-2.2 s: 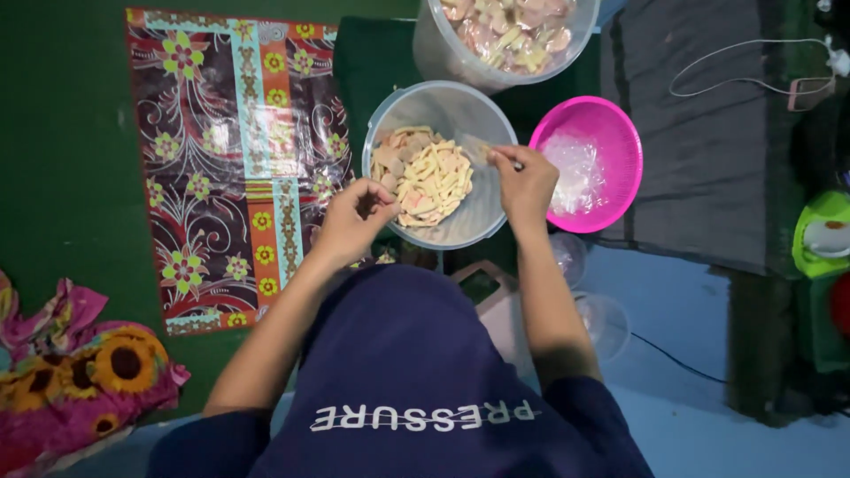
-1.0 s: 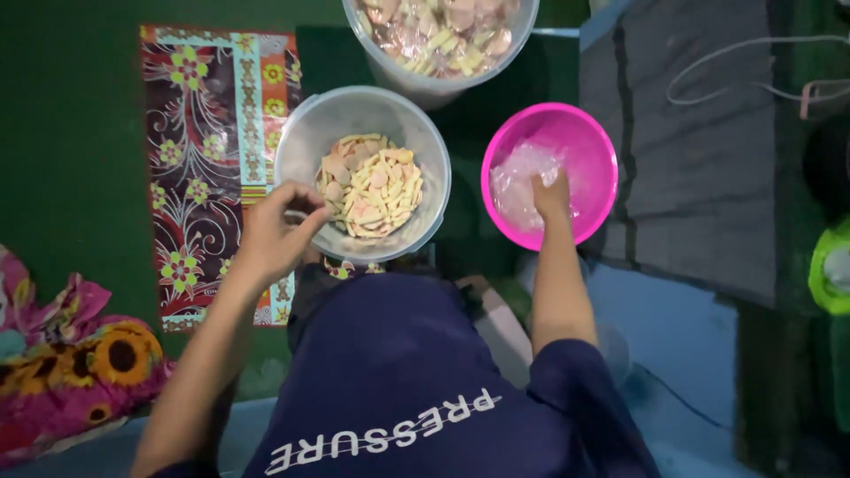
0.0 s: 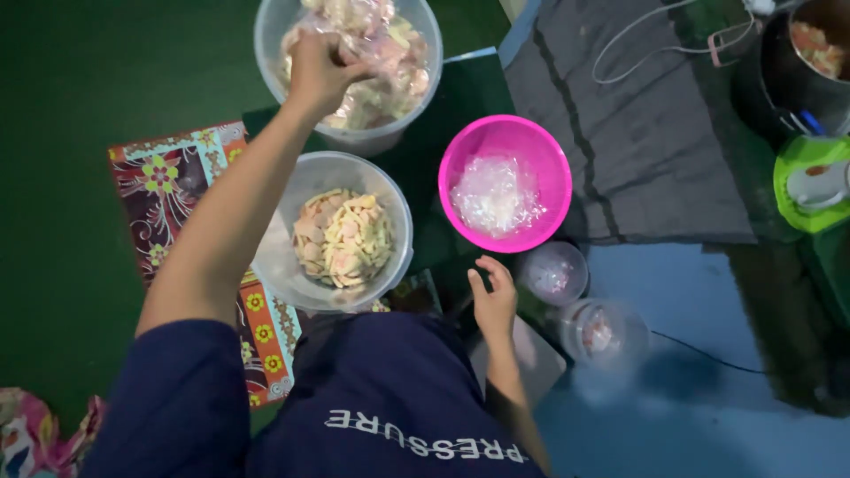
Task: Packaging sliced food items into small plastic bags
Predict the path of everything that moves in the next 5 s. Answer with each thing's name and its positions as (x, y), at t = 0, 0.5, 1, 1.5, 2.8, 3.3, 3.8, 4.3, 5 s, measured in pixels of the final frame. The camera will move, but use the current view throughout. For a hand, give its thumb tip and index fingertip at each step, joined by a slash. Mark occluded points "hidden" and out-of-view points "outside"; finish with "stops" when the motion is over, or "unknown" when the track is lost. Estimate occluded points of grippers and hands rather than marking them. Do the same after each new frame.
small clear bag of sliced food: (351, 56) (344, 195) (322, 255) (365, 270) (396, 214) (496, 243) (435, 257) (426, 262) (410, 263)
left hand: (378, 68)/(351, 73) (329, 188)/(311, 180) (321, 256)/(321, 252) (362, 264)/(355, 271) (265, 257)/(257, 243) (300, 261)/(291, 252) (424, 257)/(422, 252) (433, 280)/(432, 280) (392, 264)/(390, 260)
right hand: (473, 273)/(476, 264) (354, 185)/(364, 173) (395, 252)/(394, 228) (372, 261)/(378, 263) (384, 210)/(382, 202) (509, 220)/(506, 227) (450, 230)/(458, 225) (427, 280)/(436, 269) (429, 270)/(453, 231)

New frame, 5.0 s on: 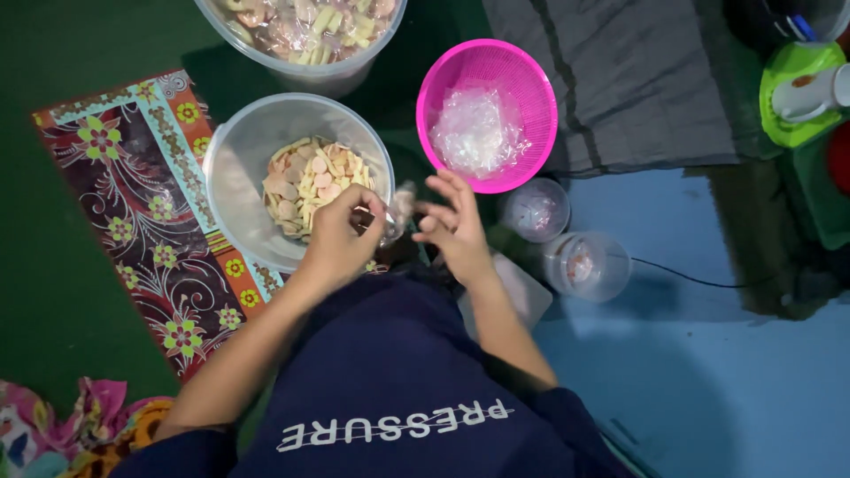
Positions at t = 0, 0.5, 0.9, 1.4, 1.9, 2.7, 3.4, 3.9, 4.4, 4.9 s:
small clear bag of sliced food: (398, 212) (365, 206) (319, 169) (441, 109) (467, 118) hidden hidden hidden hidden hidden
small clear bag of sliced food: hidden hidden hidden hidden hidden outside (349, 196) (277, 238) (289, 235) (312, 211)
left hand: (379, 216)/(377, 212) (335, 210)/(321, 200) (261, 223)/(251, 216) (244, 234)/(231, 232) (287, 248)/(273, 244) outside (345, 199)/(339, 195) (269, 245)/(266, 243) (280, 229)/(275, 232) (287, 219)/(286, 209)
right hand: (421, 218)/(441, 174) (395, 199)/(395, 188) (337, 170)/(340, 161) (458, 132)/(473, 131) (454, 140)/(456, 113) (483, 234)/(481, 226) (353, 202)/(360, 171) (270, 239)/(280, 209) (307, 231)/(308, 230) (322, 190)/(326, 167)

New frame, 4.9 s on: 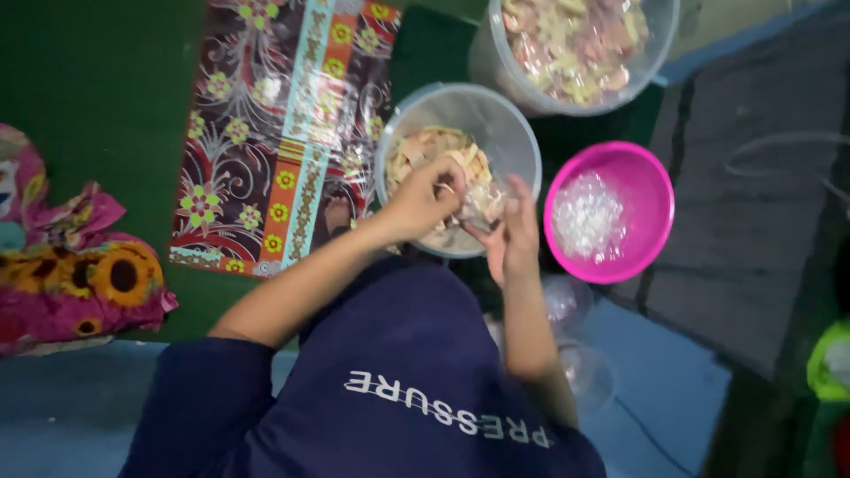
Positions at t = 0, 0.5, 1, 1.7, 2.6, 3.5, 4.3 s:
small clear bag of sliced food: (481, 206) (469, 182) (463, 167) (597, 216) hidden hidden hidden
small clear bag of sliced food: hidden hidden hidden hidden hidden (523, 174) (446, 213)
left hand: (457, 198)/(463, 191) (453, 190)/(444, 172) (418, 147)/(410, 137) (435, 174)/(432, 163) (536, 49)/(529, 40) (515, 166)/(511, 160) (454, 225)/(442, 215)
right hand: (509, 198)/(512, 180) (510, 200)/(508, 191) (492, 171)/(491, 171) (592, 227)/(609, 220) (564, 305)/(568, 297) (508, 225)/(522, 212) (456, 210)/(458, 206)

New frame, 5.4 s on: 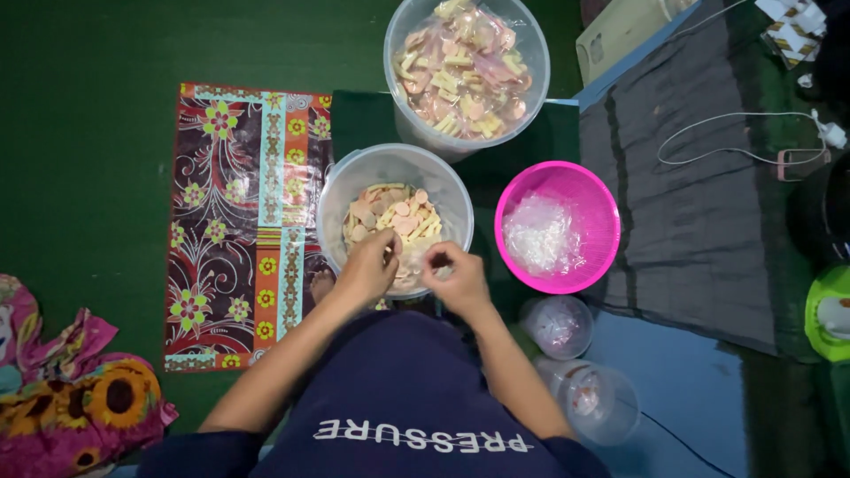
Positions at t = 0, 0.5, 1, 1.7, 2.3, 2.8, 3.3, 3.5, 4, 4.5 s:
small clear bag of sliced food: (412, 263) (408, 235) (402, 210) (553, 237) hidden hidden hidden hidden hidden hidden
small clear bag of sliced food: hidden hidden hidden hidden hidden hidden (462, 88) (468, 107) (450, 88) (446, 93)
left hand: (397, 259)/(396, 253) (396, 244)/(379, 223) (351, 227)/(342, 217) (349, 232)/(337, 225) (446, 152)/(444, 145) (487, 62)/(492, 55) (450, 83)/(447, 83) (452, 95)/(452, 98) (404, 68)/(400, 68) (398, 58)/(398, 55)
right hand: (424, 267)/(427, 258) (435, 240)/(429, 233) (421, 208)/(421, 197) (546, 251)/(572, 240) (527, 249)/(540, 229) (515, 313)/(518, 301) (481, 220)/(507, 186) (466, 135)/(498, 112) (485, 102)/(519, 89) (479, 109)/(479, 107)

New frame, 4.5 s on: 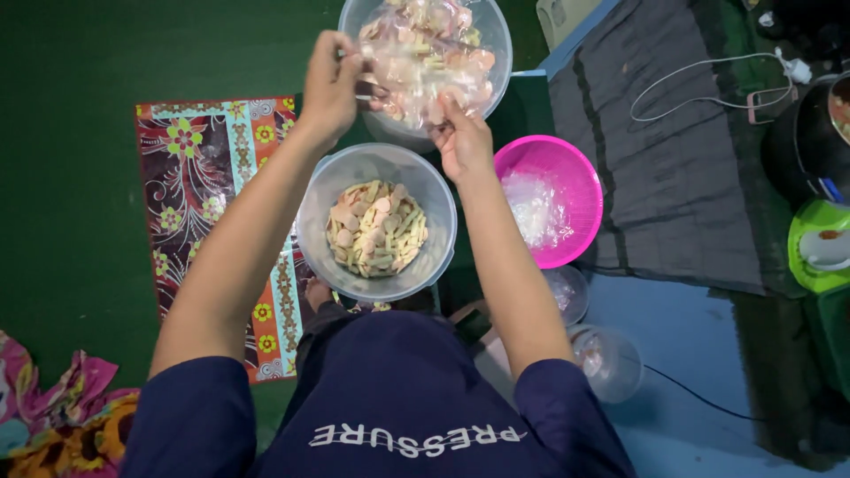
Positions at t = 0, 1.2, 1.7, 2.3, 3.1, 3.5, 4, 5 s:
small clear bag of sliced food: (412, 86) (381, 254) (389, 237) (435, 212) (524, 209) hidden hidden hidden
small clear bag of sliced food: hidden hidden hidden hidden hidden hidden (435, 216) (362, 272)
left hand: (357, 58)/(357, 55) (368, 258)/(364, 256) (357, 246)/(348, 234) (333, 248)/(328, 240) (400, 154)/(399, 146) (408, 83)/(407, 82) (420, 217)/(429, 206) (353, 269)/(345, 270)
right hand: (448, 97)/(448, 95) (398, 253)/(407, 236) (421, 233)/(425, 228) (447, 207)/(455, 195) (513, 225)/(526, 205) (519, 264)/(526, 250) (421, 235)/(445, 201) (373, 275)/(380, 274)

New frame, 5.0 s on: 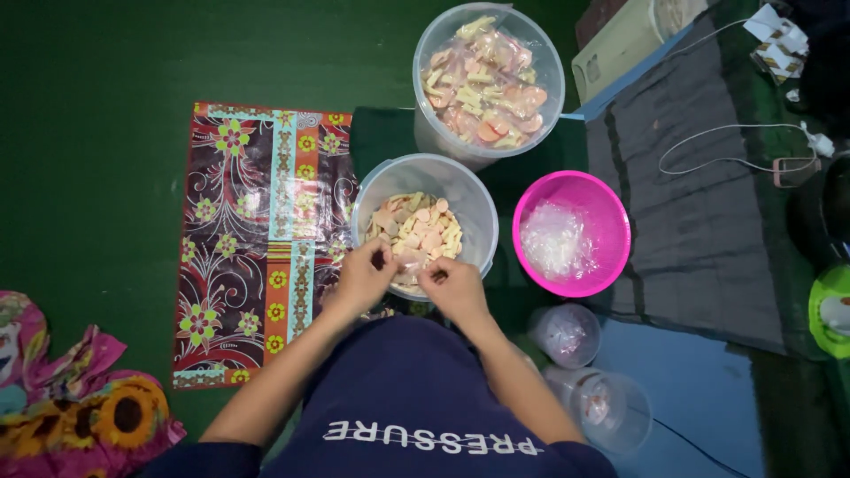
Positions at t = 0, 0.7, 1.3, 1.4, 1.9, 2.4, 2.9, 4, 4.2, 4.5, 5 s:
small clear bag of sliced food: (409, 271) (437, 254) (481, 208) (506, 201) (554, 228) hidden hidden hidden hidden hidden hidden
small clear bag of sliced food: hidden hidden hidden hidden hidden hidden (511, 92) (407, 236) (417, 239) (429, 257) (439, 254)
left hand: (401, 267)/(394, 267) (428, 262)/(415, 245) (401, 250)/(391, 240) (398, 249)/(389, 238) (415, 244)/(405, 235) (473, 125)/(493, 123) (502, 92)/(497, 94) (390, 241)/(396, 234) (404, 244)/(410, 239) (417, 242)/(418, 254) (426, 253)/(424, 251)
right hand: (420, 275)/(426, 275) (461, 255)/(462, 253) (493, 205)/(492, 196) (525, 205)/(537, 191) (543, 247)/(561, 229) (541, 267)/(553, 250) (544, 285)/(549, 275) (471, 241)/(476, 208) (455, 252)/(456, 249) (433, 263)/(436, 247) (472, 252)/(466, 239)

